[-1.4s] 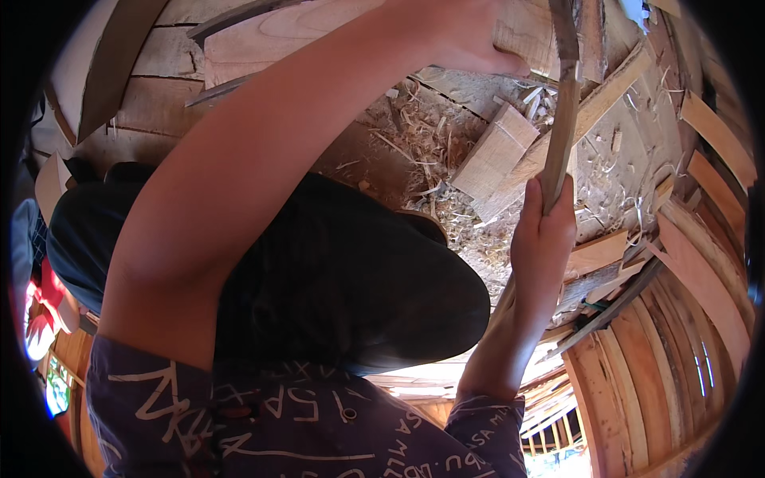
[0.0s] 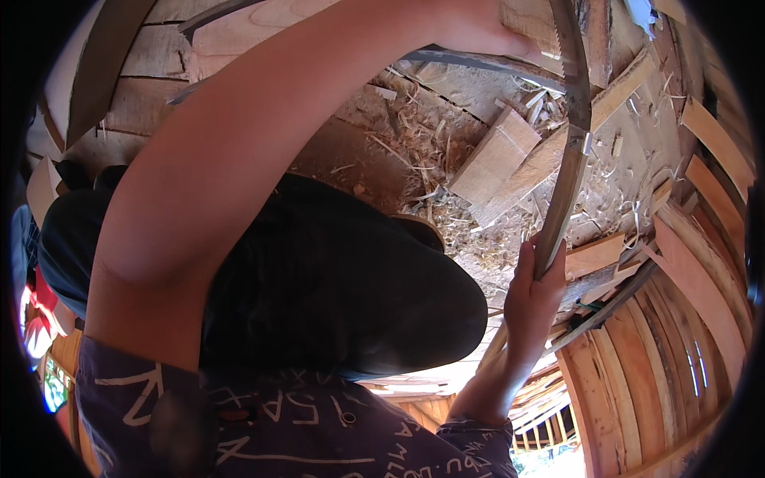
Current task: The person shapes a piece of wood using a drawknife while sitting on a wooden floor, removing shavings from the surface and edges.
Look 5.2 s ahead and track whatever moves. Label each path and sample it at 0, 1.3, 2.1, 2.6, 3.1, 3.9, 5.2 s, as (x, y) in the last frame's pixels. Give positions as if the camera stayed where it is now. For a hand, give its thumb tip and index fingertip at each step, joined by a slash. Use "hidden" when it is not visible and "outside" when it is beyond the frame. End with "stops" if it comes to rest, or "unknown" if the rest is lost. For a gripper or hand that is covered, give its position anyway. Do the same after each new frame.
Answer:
hand saw with long wooden handle: (571, 173) (557, 117) (567, 163) (569, 156) (570, 102) (573, 130) (567, 137)
small flat wooden board: (530, 22) (520, 11) (517, 1) (521, 16) (523, 14) stops
right hand: (530, 243)/(535, 235) (528, 182)/(530, 177) (526, 237)/(531, 229) (535, 222)/(537, 213) (541, 175)/(543, 171) (539, 203)/(541, 195) (531, 214)/(537, 201)

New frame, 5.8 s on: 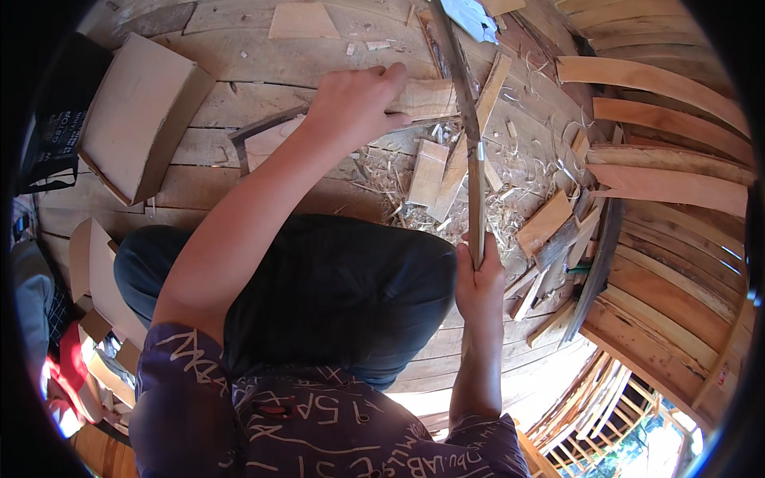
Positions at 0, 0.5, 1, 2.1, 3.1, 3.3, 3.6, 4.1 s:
hand saw with long wooden handle: (476, 185) (413, 253) (442, 243) (459, 229) stops
small flat wooden board: (416, 99) (333, 154) (341, 124) (259, 187) (241, 225) (231, 194) (175, 171) (141, 187)
left hand: (396, 114)/(385, 86) (312, 188)/(309, 163) (317, 159)/(330, 113) (249, 274)/(337, 187) (228, 279)/(190, 94) (236, 284)/(187, 88) (208, 301)/(178, 84) (182, 300)/(146, 112)
right hand: (463, 245)/(467, 237) (420, 307)/(428, 298) (419, 299)/(424, 306) (424, 277)/(427, 297) stops

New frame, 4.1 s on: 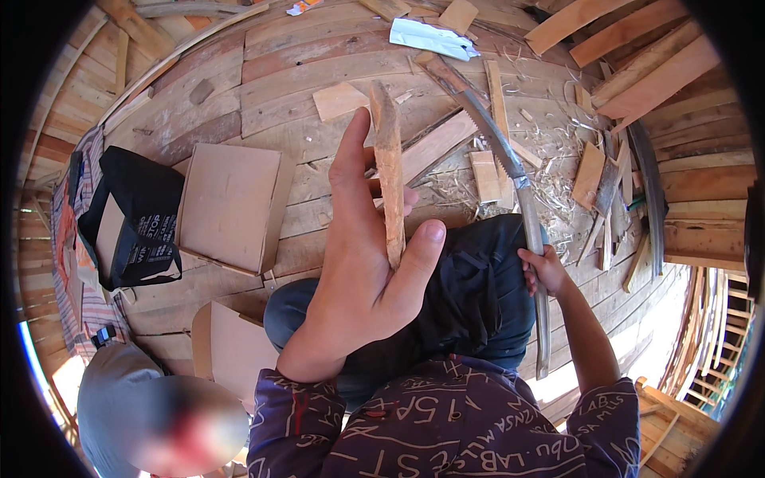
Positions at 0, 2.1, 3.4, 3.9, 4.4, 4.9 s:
hand saw with long wooden handle: (527, 203) hidden (526, 201) (526, 164) (492, 168) (487, 168)
small flat wooden board: (388, 171) (380, 179) (403, 178) (420, 140) (432, 137) (431, 136)
left hand: (422, 217)/(376, 142) (428, 219)/(378, 146) (401, 182)/(394, 170) (419, 143)/(398, 122) (442, 152)/(412, 126) (444, 146)/(413, 124)

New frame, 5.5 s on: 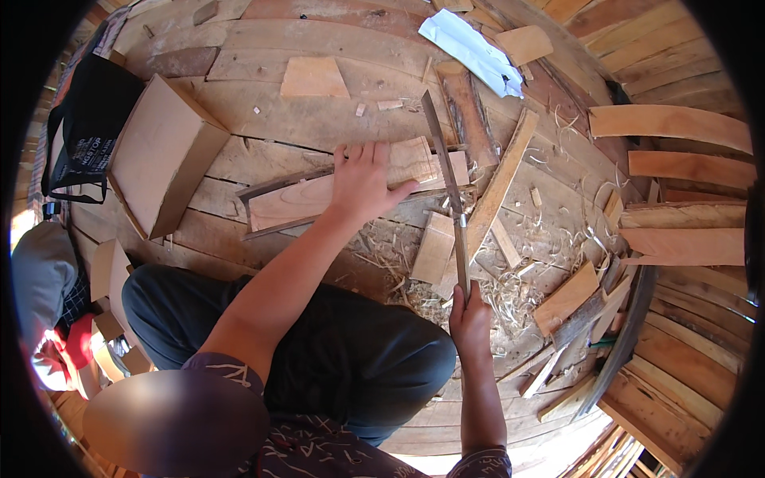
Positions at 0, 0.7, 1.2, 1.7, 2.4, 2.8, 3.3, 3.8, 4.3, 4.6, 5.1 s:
hand saw with long wooden handle: (460, 239) (455, 243) (457, 229) (456, 217) (462, 224) (452, 206) (455, 223) (463, 234) (466, 235) (461, 225) (466, 232)
small flat wooden board: (397, 165) (399, 166) (403, 170) (406, 168) (408, 166) (407, 163) (404, 157) (405, 152) (405, 147) (411, 161) (409, 157)
left hand: (412, 184)/(382, 146) (411, 183)/(382, 148) (412, 188)/(389, 146) (415, 188)/(385, 151) (418, 185)/(389, 148) (416, 186)/(387, 150) (416, 177)/(384, 144) (413, 168)/(377, 138) (414, 169)/(379, 133) (415, 184)/(388, 140) (413, 180)/(389, 136)
right hand: (456, 289)/(460, 289) (455, 291)/(459, 289) (459, 281)/(463, 282) (456, 268)/(463, 267) (462, 281)/(470, 276) (453, 265)/(461, 261) (453, 278)/(462, 272) (460, 289)/(467, 282) (464, 288)/(471, 282) (460, 280)/(466, 275) (464, 288)/(471, 281)

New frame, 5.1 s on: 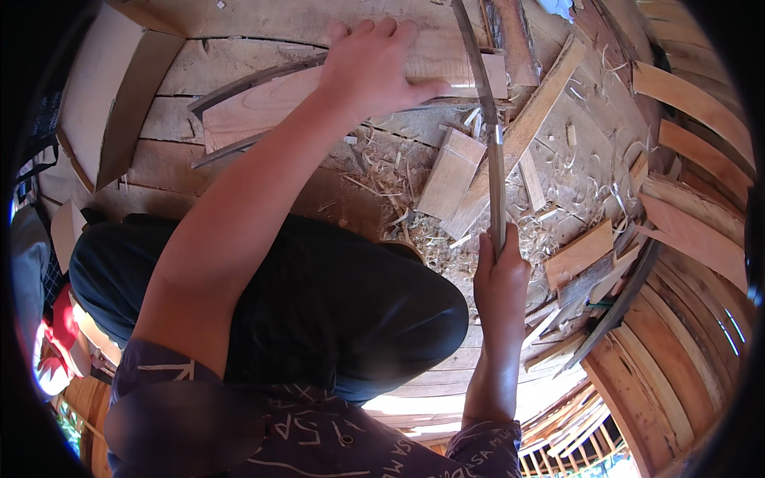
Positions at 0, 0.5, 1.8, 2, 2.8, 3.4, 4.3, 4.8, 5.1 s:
hand saw with long wooden handle: (496, 165) (499, 183) (498, 135) (502, 162) (504, 146) (501, 141) (516, 173) (499, 131) (516, 184)
right hand: (485, 235)/(494, 227) (486, 251)/(495, 244) (491, 205)/(499, 200) (486, 234)/(494, 229) (491, 220)/(498, 212) (485, 223)/(496, 215) (495, 254)/(502, 247) (485, 205)/(496, 200) (490, 265)/(501, 258)

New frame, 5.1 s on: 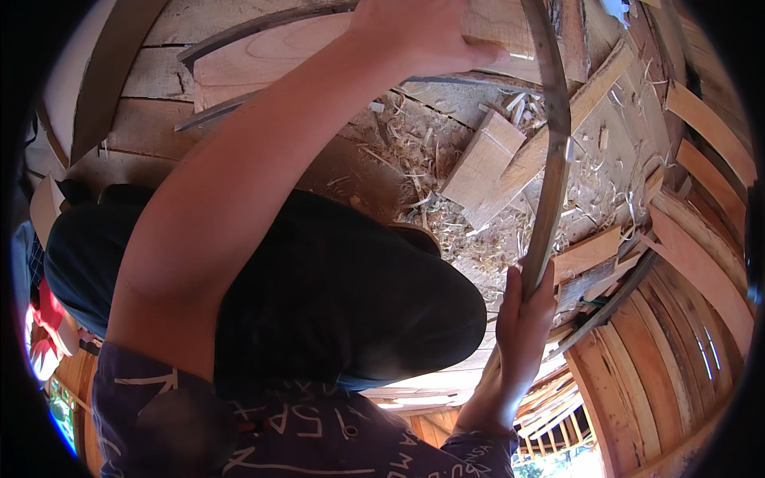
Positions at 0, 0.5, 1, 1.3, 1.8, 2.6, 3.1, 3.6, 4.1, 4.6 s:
hand saw with long wooden handle: (553, 185) (549, 123) (555, 166) (550, 115) (552, 183) (539, 159) (518, 265) (341, 261) (357, 264) (347, 272)
small flat wooden board: (495, 24) (500, 19) (499, 20) (500, 27) (496, 17) (489, 22) (506, 41) (192, 87) (183, 83) (199, 97)
left hand: (496, 55)/outside (495, 49)/outside (505, 41)/outside (498, 45)/outside (502, 46)/outside (482, 47)/outside (442, 79)/outside (207, 141)/(151, 59) (203, 158)/(146, 49) (202, 164)/(179, 59)
right hand: (514, 267)/(524, 259) (515, 217)/(524, 209) (520, 247)/(526, 241) (523, 212)/(531, 201) (513, 258)/(523, 249) (514, 237)/(517, 235) (469, 348)/(476, 344) (364, 330)/(380, 333) (378, 329)/(392, 328) (376, 331)/(389, 333)

